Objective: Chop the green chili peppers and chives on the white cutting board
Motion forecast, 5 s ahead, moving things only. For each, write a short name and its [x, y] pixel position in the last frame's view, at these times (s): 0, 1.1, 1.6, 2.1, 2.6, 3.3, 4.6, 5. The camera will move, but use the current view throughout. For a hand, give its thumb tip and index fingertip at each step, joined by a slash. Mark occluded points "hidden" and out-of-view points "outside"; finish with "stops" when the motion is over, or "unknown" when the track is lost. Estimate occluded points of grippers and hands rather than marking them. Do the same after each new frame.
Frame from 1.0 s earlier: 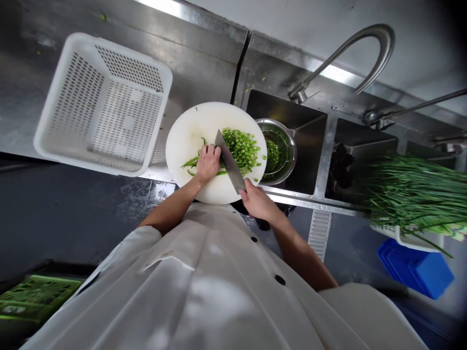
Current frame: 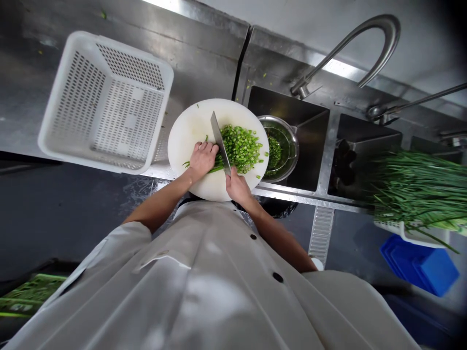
steel cleaver: [221, 144] [219, 155] [221, 150] [216, 159] [214, 156] [207, 164] [205, 159] [203, 160]
left hand: [213, 152]/[216, 152] [209, 155]/[213, 155] [207, 165]/[207, 155] [205, 161]/[208, 160] [200, 162]/[203, 162] [200, 166]/[201, 166] [200, 171]/[201, 171] [200, 173]/[199, 174]
right hand: [228, 176]/[230, 170] [228, 185]/[229, 180] [233, 178]/[233, 171] [227, 190]/[228, 182] [227, 188]/[229, 180] [221, 190]/[223, 183] stops

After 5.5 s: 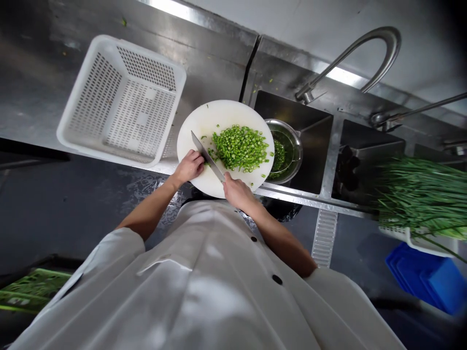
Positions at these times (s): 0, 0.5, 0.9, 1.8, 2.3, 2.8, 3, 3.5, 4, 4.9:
steel cleaver: [208, 157] [207, 161] [207, 166] [206, 173] [242, 149] [281, 152] [277, 155] [215, 157] [217, 162] [225, 177]
left hand: [203, 164]/[203, 167] [200, 167]/[202, 168] [197, 167]/[199, 169] [196, 173]/[196, 175] [215, 171]/[215, 172] [241, 168]/[241, 171] [228, 160]/[230, 162] [194, 162]/[197, 162] [204, 167]/[205, 172] [203, 131]/[204, 126]
right hand: [223, 184]/[223, 179] [225, 188]/[225, 180] [225, 192]/[225, 186] [227, 198]/[226, 193] [256, 183]/[256, 178] [283, 186]/[281, 183] [279, 189]/[278, 186] [231, 179]/[229, 173] [232, 187]/[232, 182] [248, 194]/[246, 194]

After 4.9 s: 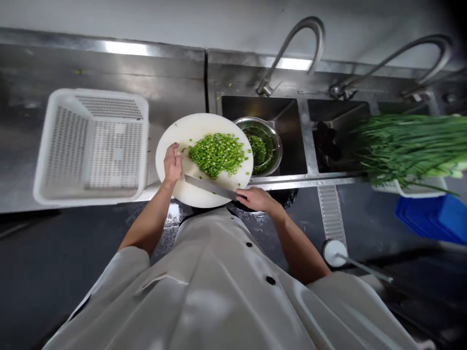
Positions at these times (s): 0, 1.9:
steel cleaver: [212, 188] [252, 137]
left hand: [178, 152]/[178, 146] [158, 157]/[161, 161]
right hand: [238, 198]/[237, 197] [260, 164]/[257, 163]

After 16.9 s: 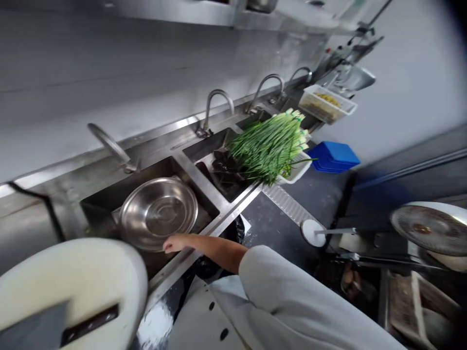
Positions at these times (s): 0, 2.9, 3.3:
right hand: [167, 254]/[168, 254] [112, 202]/[137, 181] unknown

